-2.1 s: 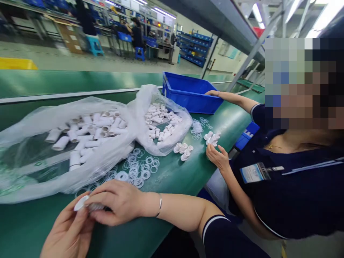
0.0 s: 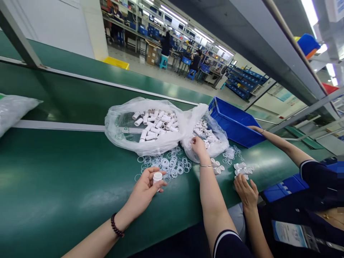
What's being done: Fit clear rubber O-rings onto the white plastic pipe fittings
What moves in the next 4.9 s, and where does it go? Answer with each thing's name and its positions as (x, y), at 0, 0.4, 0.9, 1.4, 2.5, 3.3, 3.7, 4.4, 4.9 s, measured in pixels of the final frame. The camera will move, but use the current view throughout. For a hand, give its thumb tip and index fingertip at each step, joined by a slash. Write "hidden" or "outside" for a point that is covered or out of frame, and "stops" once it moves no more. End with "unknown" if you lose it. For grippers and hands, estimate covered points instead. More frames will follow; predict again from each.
white plastic pipe fitting: (157, 178) (156, 179) (152, 174) (155, 176) (151, 172) (152, 179) (154, 176) (150, 177) (150, 175)
small white plastic insert: hidden (191, 142) (154, 170) (159, 172) (154, 168) (156, 177) (158, 173) (153, 168) (151, 168)
clear rubber O-ring: hidden hidden hidden hidden (166, 159) (156, 170) (159, 171) hidden hidden
left hand: (164, 178)/(161, 172) (161, 176)/(162, 173) (157, 170)/(156, 174) (160, 174)/(159, 175) (157, 172)/(154, 163) (158, 179)/(157, 167) (158, 179)/(159, 171) (152, 166)/(153, 170) (151, 165)/(150, 165)
right hand: (191, 144)/(191, 141) (194, 140)/(192, 139) (160, 172)/(153, 169) (162, 174)/(155, 167) (165, 159)/(163, 160) (159, 170)/(155, 171) (159, 167)/(158, 169) (158, 167)/(156, 168) (156, 172)/(159, 167)

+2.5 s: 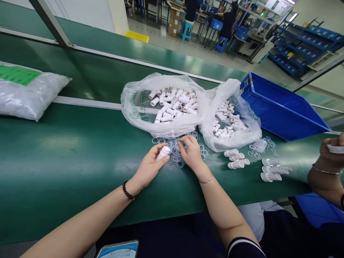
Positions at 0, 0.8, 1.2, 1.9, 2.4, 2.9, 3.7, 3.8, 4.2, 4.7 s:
white plastic pipe fitting: (163, 153) (164, 160) (165, 159) (162, 158) (162, 157) (173, 148) (233, 158) hidden hidden hidden
small white plastic insert: (166, 150) (168, 159) (170, 156) (165, 150) (163, 150) hidden hidden hidden hidden hidden
clear rubber O-ring: (180, 142) (168, 152) (171, 153) hidden hidden hidden hidden hidden hidden hidden
left hand: (169, 155)/(167, 145) (170, 162)/(170, 149) (170, 162)/(171, 154) (164, 148)/(165, 151) (162, 147)/(163, 147) (164, 152)/(168, 149) (173, 163)/(176, 163) (173, 164)/(176, 163) (155, 113)/(156, 110) (160, 107)/(157, 101)
right hand: (179, 143)/(177, 142) (171, 153)/(167, 153) (171, 150)/(170, 152) (170, 150)/(168, 150) (168, 155)/(171, 150) (177, 153)/(177, 151) (225, 152)/(225, 152) (208, 146)/(207, 146) (185, 140)/(185, 139) (183, 140)/(182, 140)

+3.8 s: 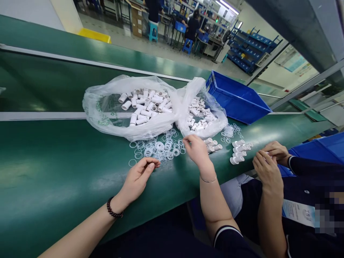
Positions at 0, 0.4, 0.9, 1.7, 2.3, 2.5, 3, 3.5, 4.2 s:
white plastic pipe fitting: hidden hidden (130, 104) (143, 155) (145, 155) (146, 157) (150, 160) (145, 155) (148, 155)
clear rubber O-ring: hidden hidden hidden (157, 145) (150, 151) (151, 154) hidden hidden hidden
left hand: (154, 163)/(158, 162) (129, 117)/(129, 114) (133, 110)/(130, 105) (148, 152)/(146, 150) (152, 156)/(144, 152) (151, 156)/(147, 155) (153, 163)/(152, 158) (146, 149)/(145, 151) (151, 152)/(149, 154)
right hand: (186, 140)/(185, 140) (165, 139)/(165, 138) (163, 139)/(162, 140) (159, 145)/(155, 145) (153, 150)/(151, 152) (152, 151)/(151, 152) (151, 149)/(153, 153) (149, 151)/(147, 151) (236, 155)/(220, 154)

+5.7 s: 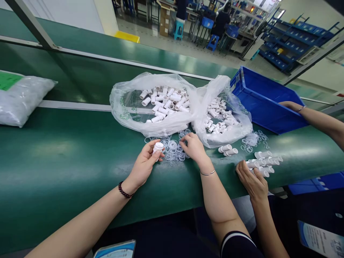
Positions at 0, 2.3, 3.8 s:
white plastic pipe fitting: (158, 149) (157, 152) (175, 156)
small white plastic insert: (159, 145) (158, 146) (181, 156)
right hand: (181, 142)/(181, 142) (157, 151)/(158, 146) (180, 161)/(179, 158)

